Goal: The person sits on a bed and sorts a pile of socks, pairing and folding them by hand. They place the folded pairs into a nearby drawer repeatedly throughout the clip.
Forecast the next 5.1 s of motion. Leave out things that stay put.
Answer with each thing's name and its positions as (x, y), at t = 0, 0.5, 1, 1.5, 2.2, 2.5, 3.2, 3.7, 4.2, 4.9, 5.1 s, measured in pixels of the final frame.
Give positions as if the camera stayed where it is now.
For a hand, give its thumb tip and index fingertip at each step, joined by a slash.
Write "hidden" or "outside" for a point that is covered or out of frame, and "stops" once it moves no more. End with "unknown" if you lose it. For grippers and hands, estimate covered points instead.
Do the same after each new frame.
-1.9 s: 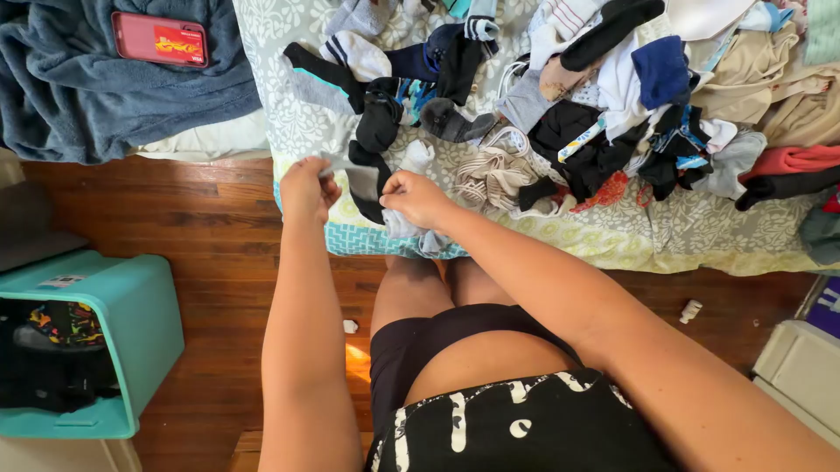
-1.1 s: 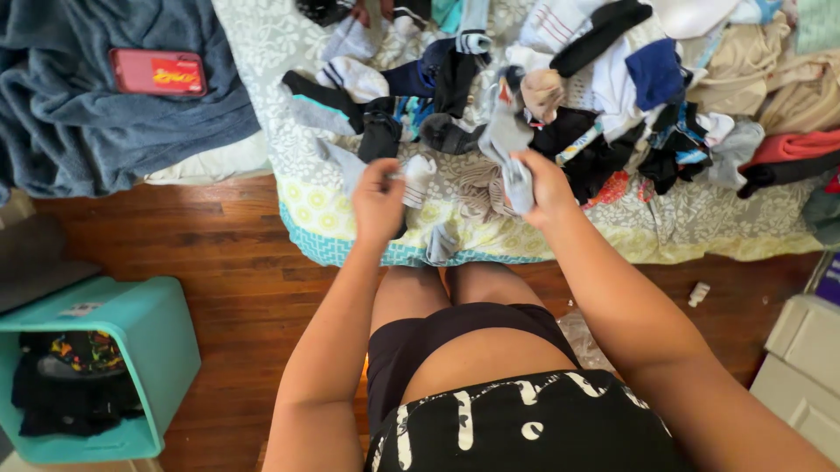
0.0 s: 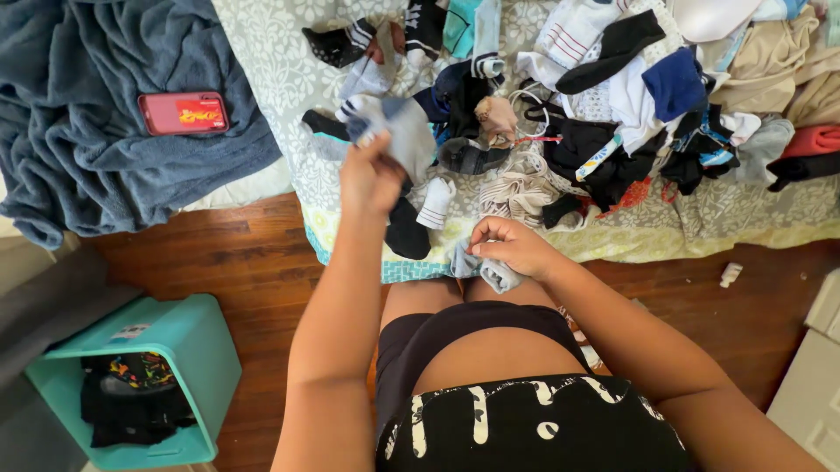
gray patterned sock with navy toe: (400, 131) (346, 26) (362, 16) (471, 233) (469, 216) stops
folded light gray sock pair: (499, 274) (508, 253) (501, 261) (516, 237) (515, 251) (501, 263) (496, 284) (524, 336) (512, 364) outside outside
folded beige sock pair: (496, 118) (496, 118) (496, 118) (496, 118) (496, 118) (496, 118) (528, 255) (549, 339) (542, 374) outside outside
left hand: (385, 134)/(376, 120) (337, 71)/(304, 70) (360, 35)/(316, 2) (472, 237)/(465, 227) (501, 258)/(504, 252) (495, 266)/(497, 249) (492, 289)/(481, 269) (512, 329)/(505, 318) (495, 350)/(494, 340) outside outside
right hand: (477, 249)/(475, 245) (501, 221)/(499, 222) (491, 239)/(493, 226) (531, 238)/(527, 218) (530, 257)/(536, 244) (510, 178)/(523, 157) (548, 263)/(553, 262) (533, 361)/(527, 326) (519, 375)/(527, 358) outside outside

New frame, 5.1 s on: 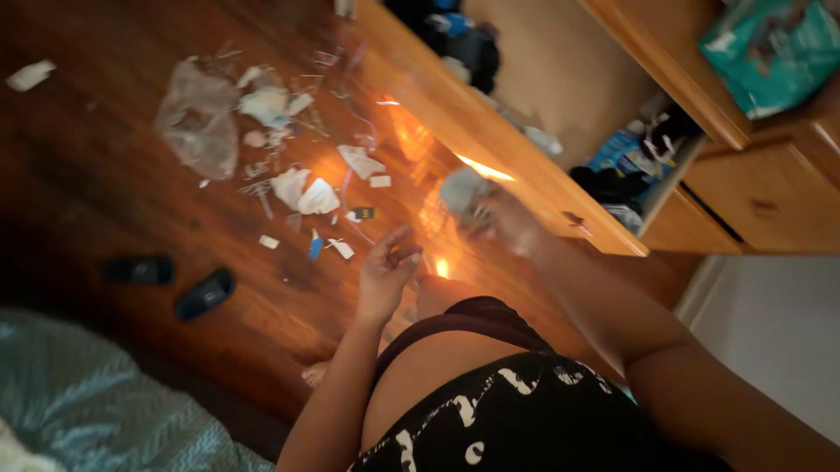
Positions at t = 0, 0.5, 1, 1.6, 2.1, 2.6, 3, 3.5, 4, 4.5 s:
folded light gray sock pair: (462, 193) (534, 72) (517, 74) hidden hidden hidden hidden hidden hidden hidden
folded beige sock pair: (480, 219) (543, 103) (515, 117) hidden hidden hidden hidden hidden hidden hidden
left hand: (415, 258)/(405, 230) (534, 80)/(530, 61) (491, 89)/(495, 82) (343, 355)/(327, 339) outside outside outside outside outside outside
right hand: (473, 200)/(463, 188) (549, 100)/(546, 85) (528, 131)/(530, 129) (377, 256)/(366, 247) outside outside outside outside outside outside

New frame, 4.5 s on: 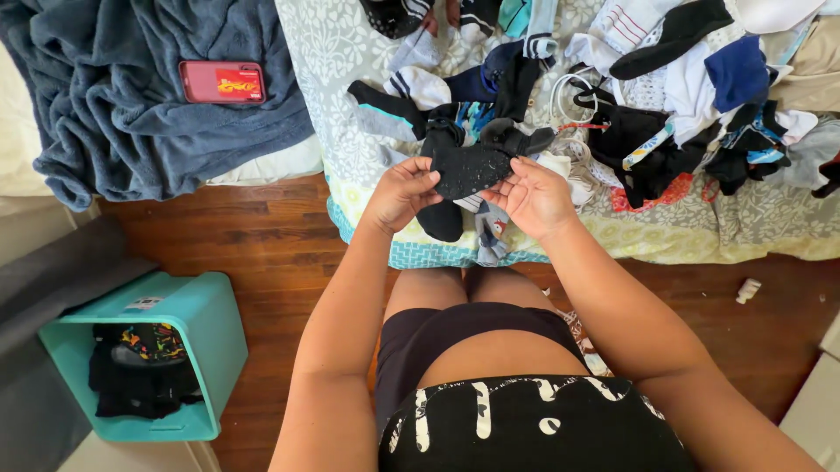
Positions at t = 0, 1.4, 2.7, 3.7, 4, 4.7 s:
black speckled sock: (469, 169) (418, 227) (422, 102) hidden hidden hidden
small black sock: (514, 87) (514, 87) (497, 119) (431, 248) (413, 224) (416, 219)
left hand: (435, 175)/(436, 166) (393, 229)/(411, 219) (404, 94)/(414, 86) (345, 106)/(333, 98) (378, 195)/(371, 194) (419, 235)/(425, 203)
right hand: (518, 160)/(499, 159) (545, 106)/(549, 111) (508, 153)/(500, 115) (446, 255)/(432, 243) (414, 248)/(419, 236) (488, 253)/(486, 232)

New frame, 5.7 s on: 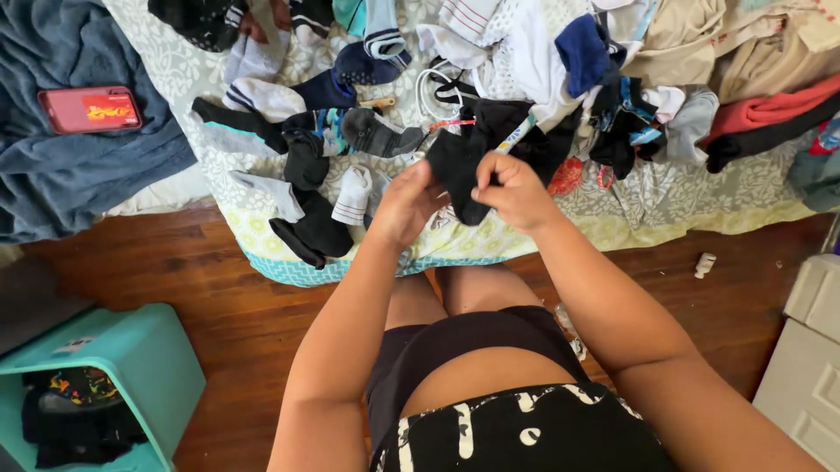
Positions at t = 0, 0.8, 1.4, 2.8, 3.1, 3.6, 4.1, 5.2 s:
black ankle sock: (459, 170) (382, 180) (388, 286) (380, 235) (379, 242) stops
plain white sock: (450, 46) (433, 69) (408, 120) (397, 107) stops
white sock with thin red stripes: (472, 18) (472, 18) (472, 18) (472, 18) (461, 29) (407, 215) (373, 224) (245, 156)
left hand: (427, 167)/(444, 156) (348, 166)/(373, 153) (372, 286)/(384, 263) (373, 239)/(362, 227) (353, 248)/(344, 241) (387, 201)/(371, 173) (315, 232)/(315, 222) (213, 151)/(186, 141)
right hand: (473, 194)/(484, 185) (449, 71)/(449, 66) (429, 134)/(402, 101) (490, 14)/outside (473, 5)/(475, 14) (397, 206)/(386, 199) (405, 221)/(404, 214) (475, 217)/(477, 207)

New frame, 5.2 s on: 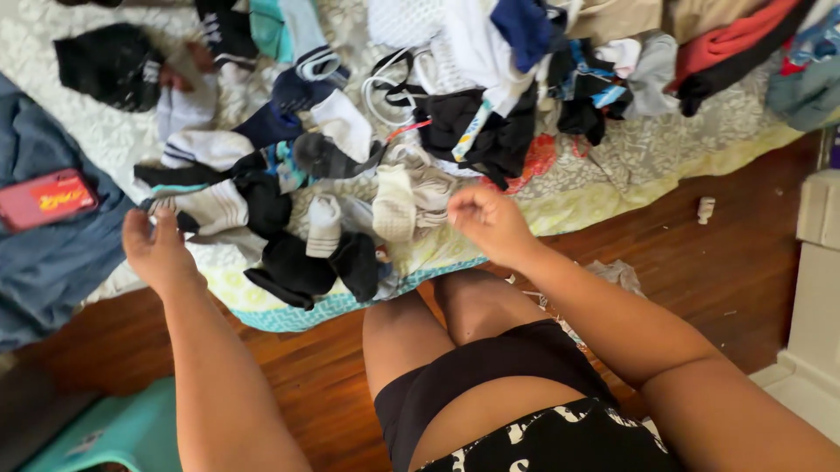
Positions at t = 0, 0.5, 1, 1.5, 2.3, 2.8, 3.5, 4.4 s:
royal blue sock: (525, 29) (525, 29) (452, 174) (398, 120) (390, 122) stops
navy sock with striped cuff: hidden (558, 13) (558, 13) (488, 63) (386, 136) (381, 138) (350, 209) (374, 224)
navy sock with striped cuff and grip dots: (306, 88) (306, 88) (306, 88) (306, 88) (307, 78) (287, 107) (318, 186) (357, 222)
left hand: (167, 213)/(138, 209) (360, 188)/(339, 170) (457, 159)/(460, 140) (420, 146)/(390, 123) (325, 94)/(307, 92) (294, 124)/(288, 110) (320, 215)/(292, 197) (384, 242)/(385, 246)
right hand: (451, 218)/(451, 208) (526, 92)/(587, 44) (495, 189)/(505, 176) unknown

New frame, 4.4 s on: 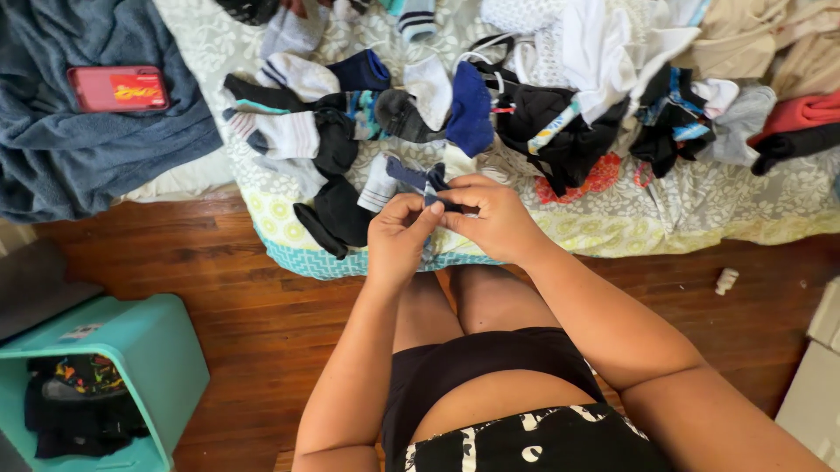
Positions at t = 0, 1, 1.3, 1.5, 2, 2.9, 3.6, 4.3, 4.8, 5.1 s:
navy sock with striped cuff: (436, 187) (486, 280) (507, 272) (515, 231) (519, 208) (512, 215) stops
navy sock with striped cuff and grip dots: (420, 181) (486, 280) (507, 272) (515, 231) (519, 208) (512, 215) stops
blue and black patterned sock: (672, 102) (672, 102) (672, 102) (672, 102) (672, 102) (383, 97) (300, 149) (350, 147) (335, 169) (353, 186)
bright blue and black sock: (693, 130) (693, 130) (693, 130) (693, 130) (693, 130) (489, 134) (426, 88) (394, 157) (414, 153) (397, 184)
dark charcoal sock: (656, 147) (656, 147) (656, 147) (656, 147) (656, 147) (468, 95) (401, 88) (393, 85) stops
left hand: (438, 207)/(437, 213) (445, 258)/(451, 259) (499, 268)/(497, 264) (503, 242)/(504, 227) (501, 223)/(510, 208) (410, 122)/(419, 108) (299, 149)/(301, 136) (362, 145)/(356, 135) (355, 167)/(344, 152) (369, 182)/(360, 167)
right hand: (442, 221)/(440, 197) (495, 270)/(492, 273) (506, 283)/(509, 263) (512, 241)/(521, 222) (641, 150)/(707, 118) (518, 144)/(521, 126) (441, 112)/(445, 99) (432, 170)/(440, 157) (470, 134)/(482, 127) (445, 180)/(445, 124)

